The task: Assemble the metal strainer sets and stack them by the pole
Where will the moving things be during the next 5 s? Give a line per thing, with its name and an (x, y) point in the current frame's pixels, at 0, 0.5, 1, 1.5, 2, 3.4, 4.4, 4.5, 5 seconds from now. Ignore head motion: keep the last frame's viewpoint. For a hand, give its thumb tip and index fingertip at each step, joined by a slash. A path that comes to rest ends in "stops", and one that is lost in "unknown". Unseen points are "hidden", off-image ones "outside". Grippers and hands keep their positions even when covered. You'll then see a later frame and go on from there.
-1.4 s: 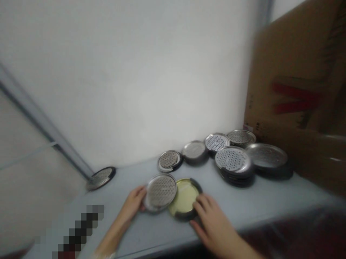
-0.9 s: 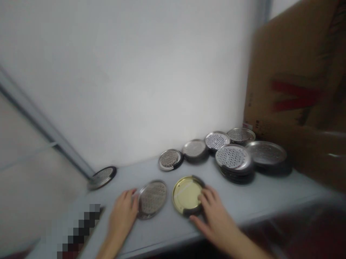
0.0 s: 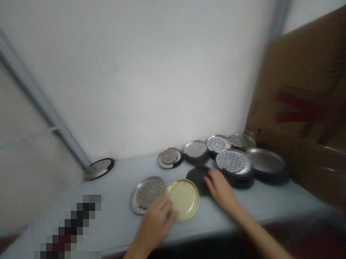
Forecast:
rimmed silver perforated plate: (148, 195) (148, 195) (156, 192) (161, 190) (166, 188) stops
flat perforated metal disc: (149, 194) (149, 194) (157, 189) (162, 189) (164, 185) (138, 186) (134, 196) stops
gold metal plate: (182, 200) (178, 204) (184, 217) (186, 220) (189, 220) (191, 221) (186, 215) (185, 213) (185, 212)
left hand: (174, 210)/(173, 215) (160, 205)/(166, 199) (165, 206)/(172, 205) (161, 201)/(164, 193) (166, 198)/(167, 195) (143, 194)/(137, 191) (155, 209)/(157, 202) stops
right hand: (206, 179)/(205, 177) (198, 196)/(199, 189) (195, 200)/(194, 190) (195, 201)/(195, 204) (195, 200)/(194, 208) (194, 200)/(192, 204) (194, 201)/(189, 202) stops

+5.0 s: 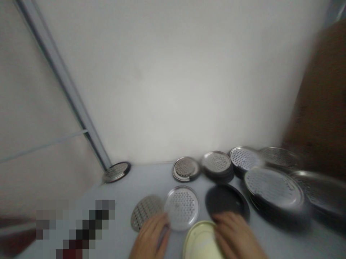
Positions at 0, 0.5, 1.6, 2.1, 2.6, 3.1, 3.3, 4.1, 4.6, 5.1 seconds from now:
gold metal plate: (205, 246) (206, 249) (209, 255) outside stops
left hand: (168, 232)/(171, 221) (169, 231)/(171, 222) (167, 220)/(170, 216) (166, 219)/(170, 209) (167, 220)/(166, 209) (168, 216)/(166, 212) (166, 210)/(165, 213) (169, 220)/(166, 214) (168, 221)/(167, 217) (166, 221)/(166, 218)

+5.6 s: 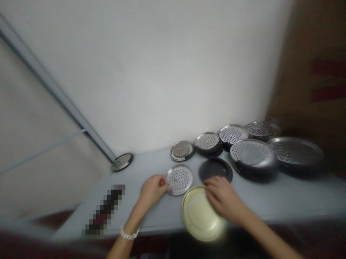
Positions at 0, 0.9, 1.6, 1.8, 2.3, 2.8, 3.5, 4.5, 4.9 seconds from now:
flat perforated metal disc: (148, 186) (148, 186) (148, 186) (148, 186) (148, 186) (148, 186) (150, 191) (196, 198) (201, 206)
small wire clip: hidden (162, 189) (163, 197) (164, 199) stops
left hand: (166, 185)/(166, 187) (160, 192)/(160, 192) (158, 199)/(163, 197) (158, 198)/(163, 197) (163, 200)/(165, 198) (155, 196)/(156, 193) (154, 195)/(152, 192) (196, 212)/(197, 204) (200, 220)/(201, 209)
right hand: (207, 191)/(205, 194) (207, 191)/(204, 193) (208, 192)/(205, 193) (208, 192)/(205, 193) (208, 192)/(204, 193) (208, 192)/(204, 193) (212, 182)/(208, 184) (215, 178)/(213, 182) (215, 178)/(213, 182)

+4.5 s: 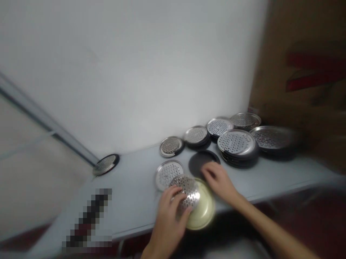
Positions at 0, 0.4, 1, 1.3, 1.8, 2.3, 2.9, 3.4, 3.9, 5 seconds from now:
flat perforated metal disc: (184, 194) (189, 201) (193, 203) (194, 203) (195, 203) (193, 203) (190, 200) stops
left hand: (187, 206)/(188, 198) (192, 213)/(192, 202) (194, 215)/(195, 206) (194, 215)/(195, 207) (195, 214)/(197, 208) (189, 231)/(184, 205) (188, 224)/(184, 210) (187, 223)/(181, 217) stops
right hand: (204, 170)/(202, 174) (204, 170)/(202, 174) (204, 170)/(202, 174) (204, 170)/(203, 174) (203, 170)/(202, 174) (196, 184)/(194, 184) (191, 219)/(184, 191) (192, 215)/(187, 194) stops

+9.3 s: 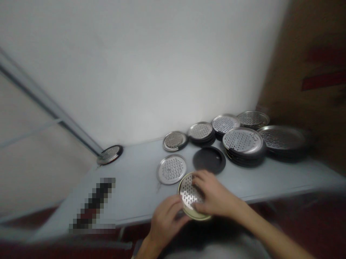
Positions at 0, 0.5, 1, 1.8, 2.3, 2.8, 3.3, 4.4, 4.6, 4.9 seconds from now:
left hand: (190, 215)/(186, 207) (190, 215)/(186, 206) (188, 214)/(185, 206) (188, 212)/(185, 204) (188, 213)/(185, 205) (188, 214)/(186, 204) (186, 211)/(185, 202) (186, 211)/(184, 201) (186, 213)/(184, 201) (186, 212)/(181, 198)
right hand: (196, 206)/(192, 189) (198, 212)/(193, 191) (199, 184)/(194, 180) (205, 187)/(193, 183) (207, 179)/(195, 174) (210, 182)/(200, 180) (204, 199)/(195, 180) (198, 204)/(196, 193) (199, 189)/(194, 180) (213, 173)/(209, 166)

